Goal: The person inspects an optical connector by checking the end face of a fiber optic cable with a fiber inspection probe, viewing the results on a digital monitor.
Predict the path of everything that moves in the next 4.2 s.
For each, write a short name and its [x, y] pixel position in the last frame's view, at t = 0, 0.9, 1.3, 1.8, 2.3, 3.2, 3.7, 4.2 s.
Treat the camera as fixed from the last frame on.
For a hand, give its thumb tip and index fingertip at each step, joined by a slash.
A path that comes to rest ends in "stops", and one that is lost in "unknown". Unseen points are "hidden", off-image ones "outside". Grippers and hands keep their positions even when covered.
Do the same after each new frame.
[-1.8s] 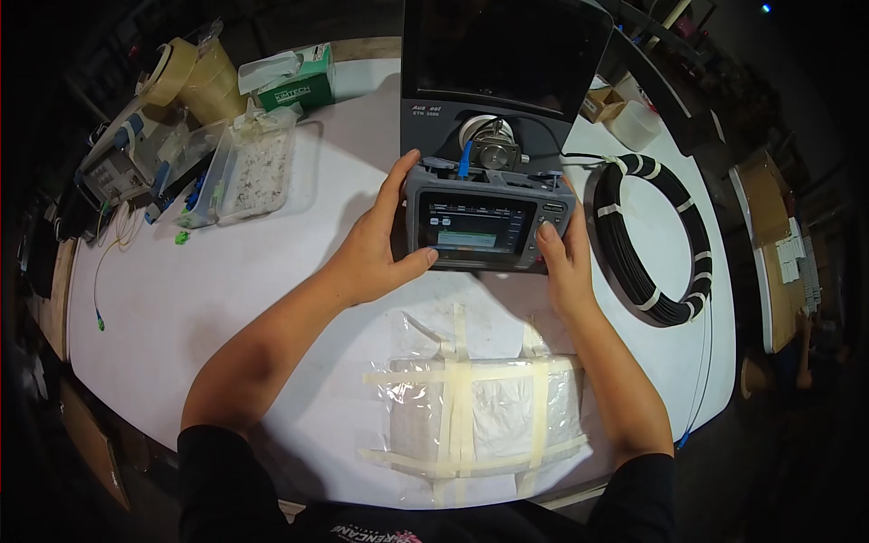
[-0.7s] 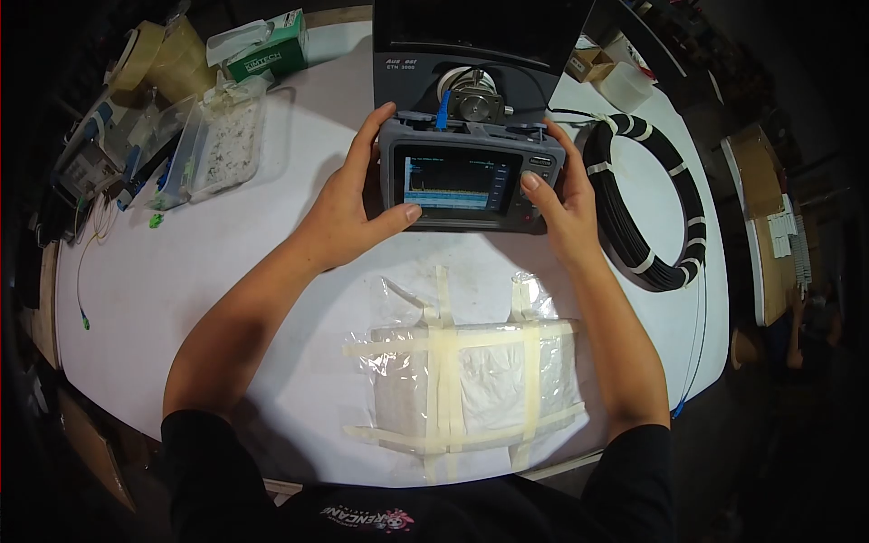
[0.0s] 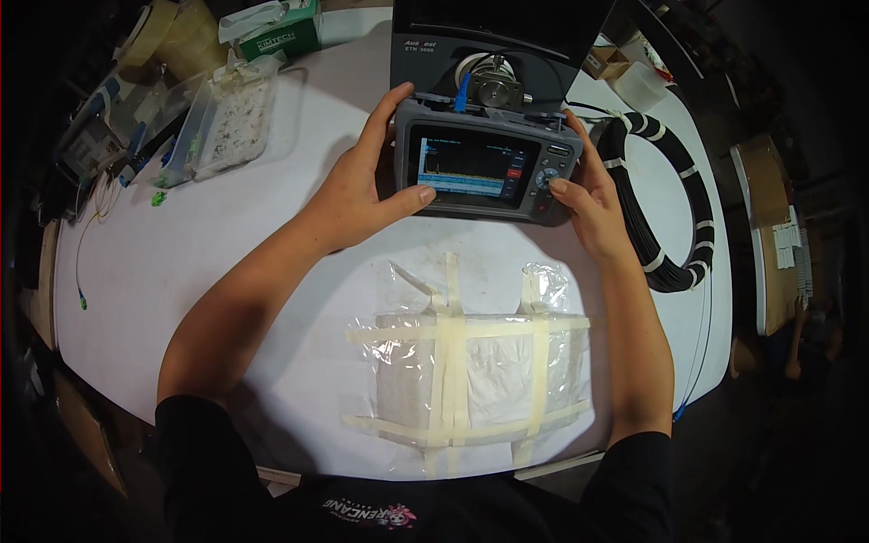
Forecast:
left hand: [425, 194]/[407, 90] [430, 191]/[408, 91] [432, 171]/[408, 92] [433, 156]/[409, 93] [431, 160]/[411, 92] [449, 165]/[409, 92] [460, 154]/[410, 93] [468, 151]/[410, 92]

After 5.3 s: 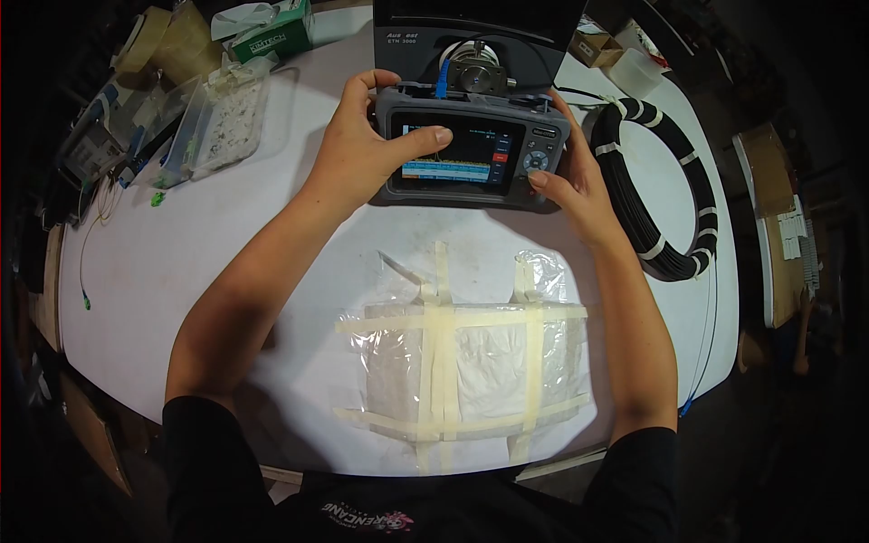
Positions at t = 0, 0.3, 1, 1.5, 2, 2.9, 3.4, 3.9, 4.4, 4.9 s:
right hand: [529, 177]/[547, 99] [530, 177]/[548, 98] [529, 178]/[548, 98] [529, 178]/[549, 99] [514, 190]/[560, 99] [518, 187]/[560, 98] stops

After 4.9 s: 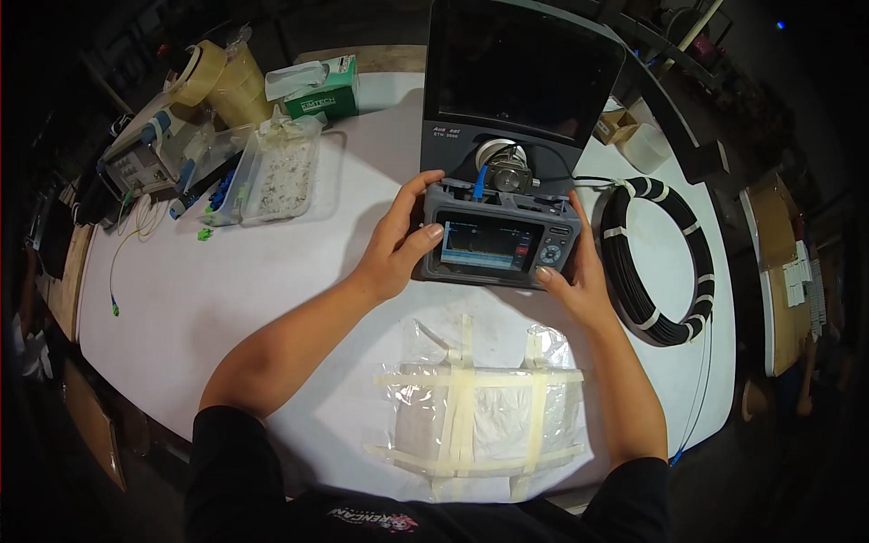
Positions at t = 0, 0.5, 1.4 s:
left hand: [441, 231]/[438, 175] [453, 247]/[439, 173] [455, 251]/[439, 171]

